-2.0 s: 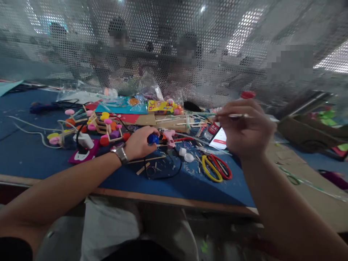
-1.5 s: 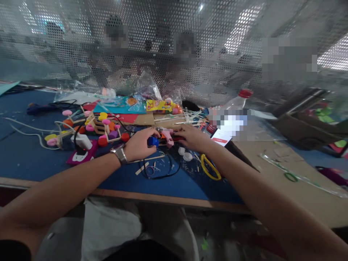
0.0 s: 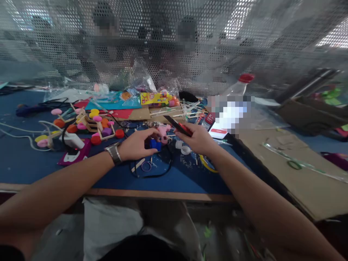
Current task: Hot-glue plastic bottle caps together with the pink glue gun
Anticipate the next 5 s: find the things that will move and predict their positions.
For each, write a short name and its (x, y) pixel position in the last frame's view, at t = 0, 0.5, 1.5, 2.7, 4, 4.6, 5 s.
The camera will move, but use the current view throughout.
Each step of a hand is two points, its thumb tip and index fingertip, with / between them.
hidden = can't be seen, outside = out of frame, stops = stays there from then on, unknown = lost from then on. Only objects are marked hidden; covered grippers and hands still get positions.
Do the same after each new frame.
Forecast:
blue plastic bottle cap: (154, 144) (155, 141) (152, 128) (151, 128) stops
red utility knife: (179, 127) (184, 125) (181, 138) (177, 144) (178, 146) (176, 143) (173, 144)
left hand: (157, 150)/(162, 138) (161, 149)/(158, 128) (157, 134)/(157, 124) (154, 131)/(160, 125) (156, 135)/(161, 127) (159, 139)/(160, 124) (163, 144)/(157, 128)
right hand: (176, 132)/(174, 132) (178, 129)/(172, 128) (174, 143)/(171, 134) (172, 147)/(163, 137) (172, 148)/(162, 141) (169, 145)/(162, 136) (167, 147)/(161, 136)

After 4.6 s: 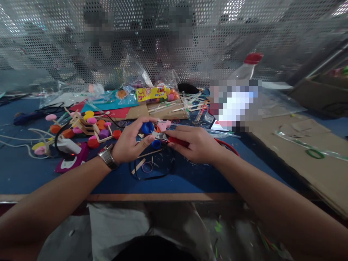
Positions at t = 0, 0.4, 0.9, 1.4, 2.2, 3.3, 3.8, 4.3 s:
blue plastic bottle cap: (147, 128) (147, 130) (144, 129) (141, 130) (139, 127) (138, 125) (140, 126) (128, 119)
red utility knife: (177, 141) (173, 142) (171, 141) (170, 139) (167, 133) (168, 135) (167, 136) (168, 133)
left hand: (157, 138)/(157, 122) (162, 143)/(155, 126) (157, 139)/(151, 127) (154, 137)/(148, 127) (154, 134)/(145, 126) (157, 136)/(145, 123) (156, 137)/(146, 123) (135, 111)/(135, 117)
right hand: (169, 143)/(161, 134) (167, 145)/(160, 134) (164, 144)/(157, 134) (161, 144)/(157, 132) (161, 136)/(170, 134) (160, 138)/(169, 136) (160, 140)/(169, 137) (169, 136)/(162, 128)

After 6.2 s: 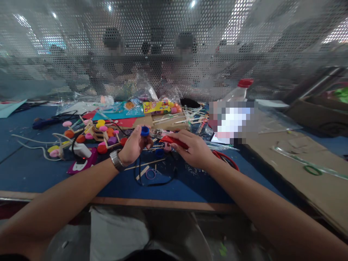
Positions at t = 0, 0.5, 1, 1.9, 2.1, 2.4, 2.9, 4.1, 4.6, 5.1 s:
left hand: (144, 122)/(149, 129) (161, 142)/(151, 132) stops

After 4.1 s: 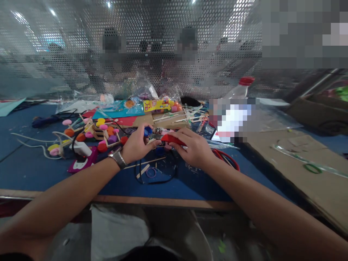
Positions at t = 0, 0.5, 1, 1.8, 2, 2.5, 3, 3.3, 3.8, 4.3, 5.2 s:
left hand: (162, 141)/(153, 129) (164, 142)/(152, 132) (164, 140)/(153, 132) (165, 144)/(151, 135) (165, 143)/(151, 136) (164, 142)/(152, 134) (167, 145)/(151, 135) (167, 144)/(150, 134) (164, 141)/(151, 136) (163, 138)/(150, 128) (161, 134)/(152, 129)

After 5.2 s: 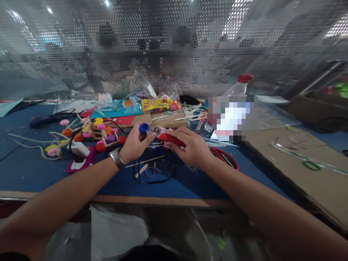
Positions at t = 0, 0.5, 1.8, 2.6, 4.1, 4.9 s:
left hand: (159, 133)/(150, 128) (148, 129)/(150, 123) (155, 133)/(149, 126) (160, 138)/(152, 131) stops

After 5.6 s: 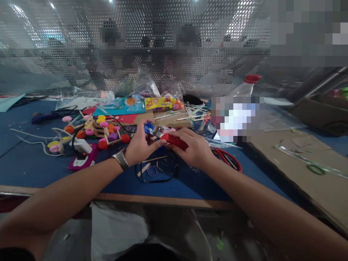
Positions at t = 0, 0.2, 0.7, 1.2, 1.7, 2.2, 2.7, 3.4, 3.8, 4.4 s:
blue plastic bottle cap: (148, 128) (148, 129) (148, 132) (147, 133) (148, 132) (149, 130) (148, 132) (146, 133) (148, 132) (152, 140)
red utility knife: (174, 141) (174, 141) (174, 142) (174, 142) (174, 141) (174, 142) (174, 141) (175, 137) (179, 134) (185, 135)
left hand: (167, 141)/(153, 123) (167, 142)/(152, 126) (167, 142)/(152, 131) (168, 141)/(152, 133) (167, 139)/(152, 130) (166, 139)/(153, 127) (166, 139)/(152, 132) (162, 133)/(151, 130) (154, 134)/(153, 129) (159, 143)/(159, 138)
right hand: (168, 144)/(167, 133) (168, 145)/(165, 134) (169, 145)/(166, 136) (169, 146)/(166, 136) (168, 145)/(167, 135) (167, 146)/(167, 136) (168, 146)/(166, 137) (170, 142)/(170, 133) (174, 136)/(174, 130) (181, 132)/(179, 132)

